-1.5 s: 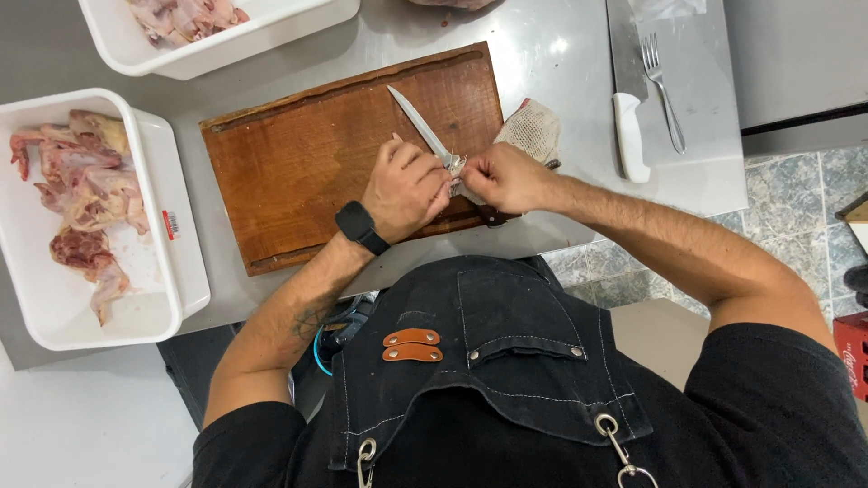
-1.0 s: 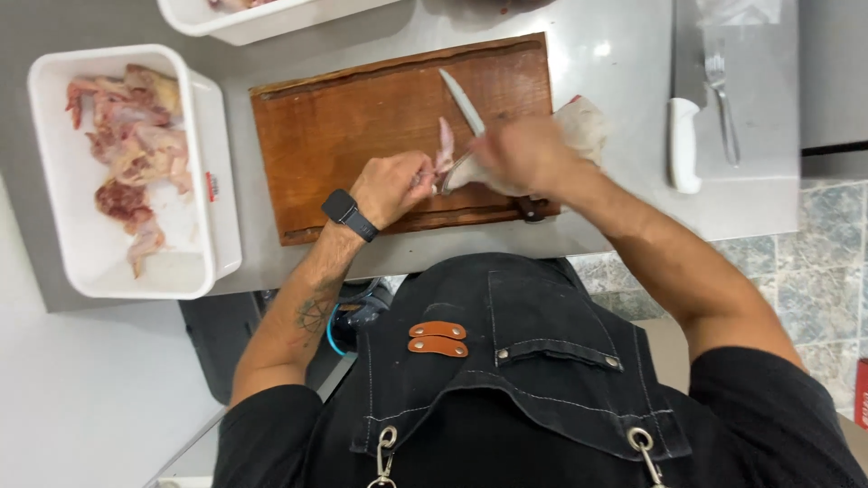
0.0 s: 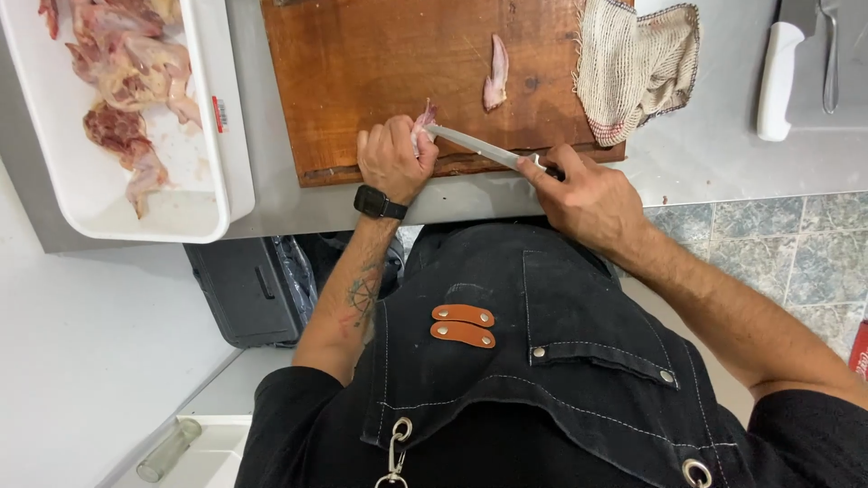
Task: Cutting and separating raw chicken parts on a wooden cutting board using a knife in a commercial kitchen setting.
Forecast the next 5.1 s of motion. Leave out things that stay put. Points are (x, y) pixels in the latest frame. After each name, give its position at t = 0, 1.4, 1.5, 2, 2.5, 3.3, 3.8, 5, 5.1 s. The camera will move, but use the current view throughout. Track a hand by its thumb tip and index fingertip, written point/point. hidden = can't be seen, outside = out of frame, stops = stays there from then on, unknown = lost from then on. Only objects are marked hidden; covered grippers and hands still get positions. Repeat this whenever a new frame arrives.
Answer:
boning knife with dark wooden handle: (499, 156) (478, 104) (484, 91) (545, 71) (555, 70) stops
small chicken wing segment: (423, 127) (433, 129) (434, 129) (436, 133) (437, 145) (455, 143) (442, 134) (435, 142) (435, 140)
left hand: (424, 133)/(411, 131) (432, 136)/(416, 141) (429, 133)/(417, 126) (434, 134)/(425, 142) (449, 159)/(425, 133) (453, 148)/(444, 140) (437, 140)/(425, 134) stops
right hand: (541, 177)/(524, 165) (511, 148)/(494, 117) (518, 141)/(505, 110) (563, 117)/(563, 79) (459, 138)/(463, 134) (466, 145)/(477, 161) (465, 134)/(470, 136) (456, 130)/(464, 133) (457, 132)/(465, 133)

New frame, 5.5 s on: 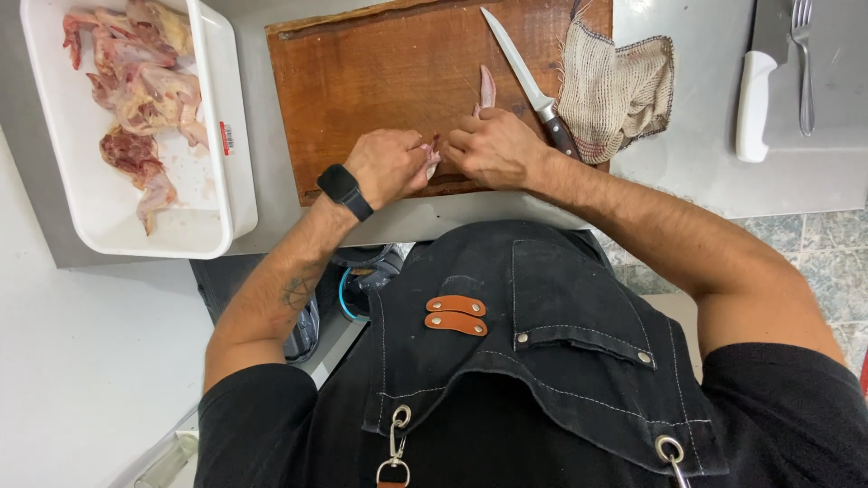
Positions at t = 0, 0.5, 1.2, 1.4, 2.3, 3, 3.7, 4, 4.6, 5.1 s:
small chicken wing segment: (430, 160) (439, 148) (442, 160) (451, 160) (447, 138) (433, 111) (407, 131) (409, 131) (381, 126) (370, 126)
left hand: (430, 160)/(414, 164) (437, 166)/(427, 159) (448, 164)/(445, 155) (446, 162)/(443, 153) (453, 143)/(433, 119) (446, 123)/(420, 100) (424, 148)/(388, 98) (420, 148)/(398, 114) (385, 134)/(383, 123) (372, 136)/(357, 133)
right hand: (455, 152)/(463, 153) (453, 154)/(470, 161) (452, 168)/(454, 194) (458, 160)/(473, 177) (469, 124)/(479, 138) (461, 127)/(457, 136) outside outside (479, 170)/(470, 146) (418, 206)/(411, 187)

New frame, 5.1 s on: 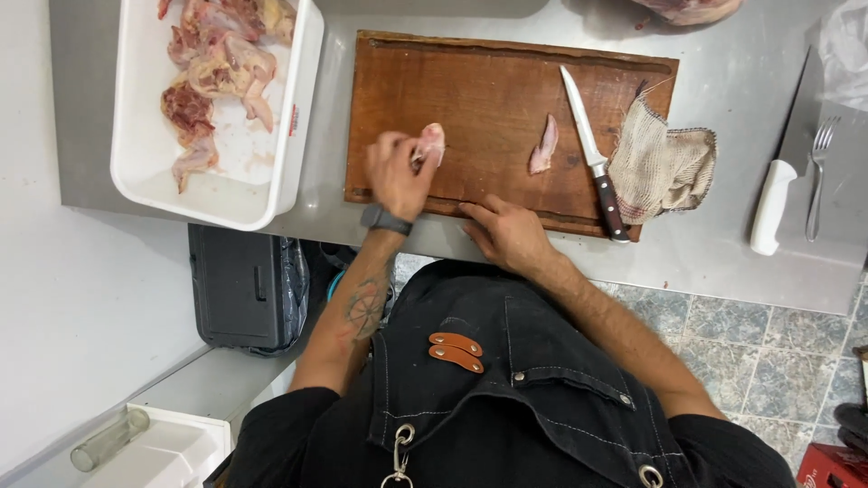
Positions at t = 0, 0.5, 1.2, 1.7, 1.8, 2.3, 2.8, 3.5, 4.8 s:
beige woven cloth: (659, 164) (659, 164) (659, 164) (659, 164) (659, 164) (659, 164) (659, 164) (707, 156) (723, 169)
small chicken wing segment: (430, 144) (452, 156) (435, 148) (422, 114) (395, 56) outside hidden hidden hidden
clear plastic bag of chicken scraps: (689, 9) (689, 9) (689, 9) (689, 9) (689, 9) (689, 9) (689, 9) (689, 9) outside
left hand: (433, 153)/(419, 147) (443, 179)/(458, 161) (435, 176)/(429, 117) (421, 127)/(414, 112) (400, 125)/(394, 114) (365, 169)/(364, 159) (551, 167)/(539, 149) outside outside
right hand: (465, 227)/(462, 208) (442, 200)/(462, 191) (460, 160)/(454, 123) (424, 112)/(428, 98) (423, 46)/(423, 38) (481, 12)/outside (586, 189)/(601, 164) (720, 157)/(725, 155) (780, 26)/(782, 20)

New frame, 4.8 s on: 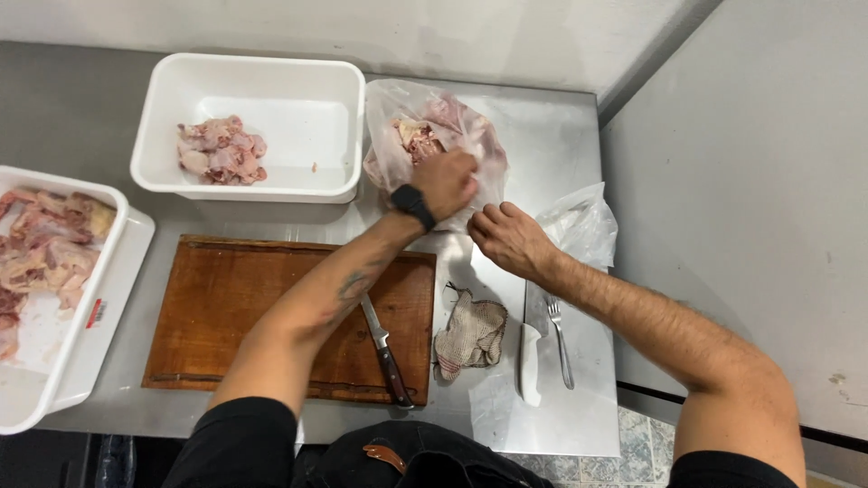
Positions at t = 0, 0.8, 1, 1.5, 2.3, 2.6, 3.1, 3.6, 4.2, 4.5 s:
boning knife with dark wooden handle: (378, 335) (378, 335) (378, 335) (378, 335) (378, 335) (368, 331) (375, 343) (375, 373) (330, 310) (333, 335)
beige woven cloth: (469, 333) (452, 332) (482, 314) (495, 314) (496, 296) stops
raw chicken wing with back portion: (8, 319) (8, 319) (8, 319) (8, 319) (8, 319) outside outside (314, 302) (319, 309) (307, 308)
left hand: (471, 187)/(473, 176) (451, 281)/(469, 264) (473, 336)/(467, 292) (453, 351)/(465, 305) (138, 359)/(145, 332) (25, 306)/outside outside (290, 321)/(301, 290) (310, 324)/(315, 319) (298, 320)/(306, 311)
right hand: (478, 235)/(478, 231) (463, 337)/(473, 326) (492, 330)/(483, 326) (468, 365)/(482, 329) (448, 360)/(460, 331) (365, 362)/(381, 336) (379, 381)/(385, 351) (374, 406)/(381, 372) (336, 368)/(335, 319) (347, 402)/(341, 350)

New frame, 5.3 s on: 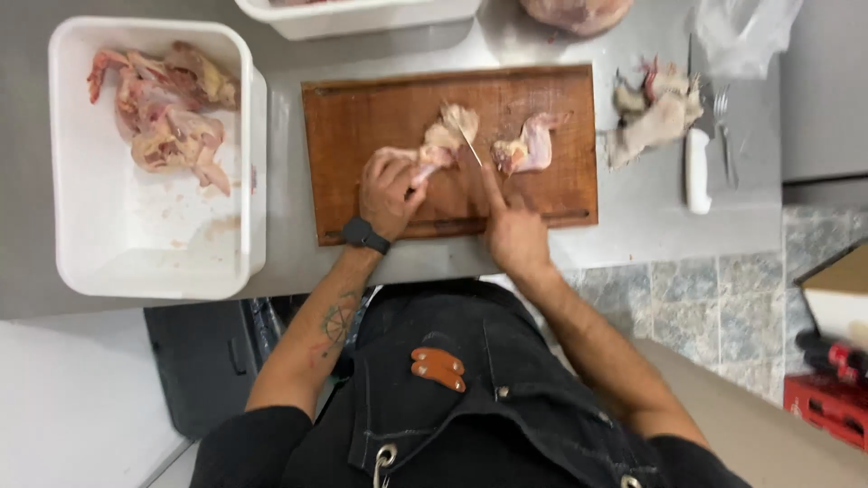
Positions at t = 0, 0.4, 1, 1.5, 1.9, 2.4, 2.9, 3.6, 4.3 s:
boning knife with dark wooden handle: (476, 157) (452, 160) (444, 170) (432, 150) (438, 149) (459, 182) (474, 174) (480, 155) (478, 163)
raw chicken wing with back portion: (414, 160) (408, 166) (405, 163) (401, 158) (400, 155) (399, 164) (428, 156) (439, 129) (446, 158)
fatty chicken back scrap: (454, 125) (454, 134) (449, 132) (445, 130) (445, 129) (454, 150) (474, 146) (479, 118) (473, 133)
left hand: (425, 176)/(418, 171) (424, 178)/(422, 175) (418, 177)/(418, 164) (416, 169)/(418, 164) (409, 167)/(414, 164) (409, 169)/(410, 167) (425, 178)/(415, 160) (438, 150)/(424, 112) (448, 171)/(429, 158)
right hand: (498, 216)/(484, 168) (481, 216)/(466, 175) (477, 217)/(454, 181) (471, 196)/(441, 161) (484, 197)/(455, 160) (503, 236)/(471, 194) (494, 234)/(488, 192) (507, 213)/(493, 175) (506, 209)/(484, 172)

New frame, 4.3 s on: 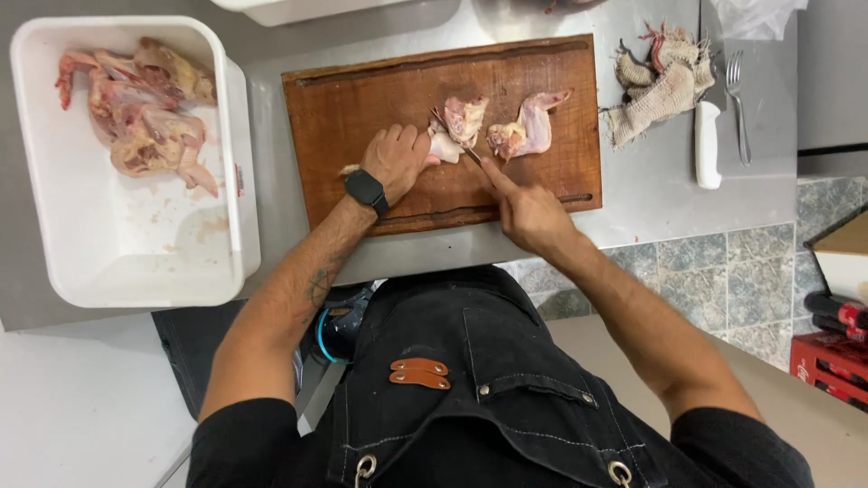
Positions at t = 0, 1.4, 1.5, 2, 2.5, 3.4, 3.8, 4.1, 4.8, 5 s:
boning knife with dark wooden handle: (469, 152) (624, 210) (639, 205) (643, 169) (602, 124) (575, 132) (578, 150) (579, 162) (503, 180) (495, 178)
raw chicken wing with back portion: (437, 146) (396, 127) (393, 125) (524, 136) (536, 158) (179, 249) stops
bent raw chicken wing: (529, 129) (529, 129) (529, 129) (551, 121) (511, 121) (142, 241) stops
raw chicken piece with yellowish skin: (176, 72) (176, 72) (176, 72) (176, 72) (176, 72) (184, 80) (147, 67) (401, 64) (480, 117) (476, 120)
left hand: (439, 160)/(418, 147) outside (478, 4)/outside (548, 132)/(536, 103) (519, 150)/(516, 145) (181, 88)/(156, 65) (77, 39)/(104, 45) (339, 40)/(341, 38) (441, 160)/(431, 150) (446, 168)/(436, 157)
right hand: (501, 200)/(476, 162) (625, 253)/(633, 217) (632, 248)/(641, 212) (636, 204)/(645, 169) (599, 173)/(606, 137) (572, 177)/(578, 143) (576, 187)/(580, 158) (573, 186)/(569, 171) (527, 240)/(513, 195) (518, 240)/(505, 199)

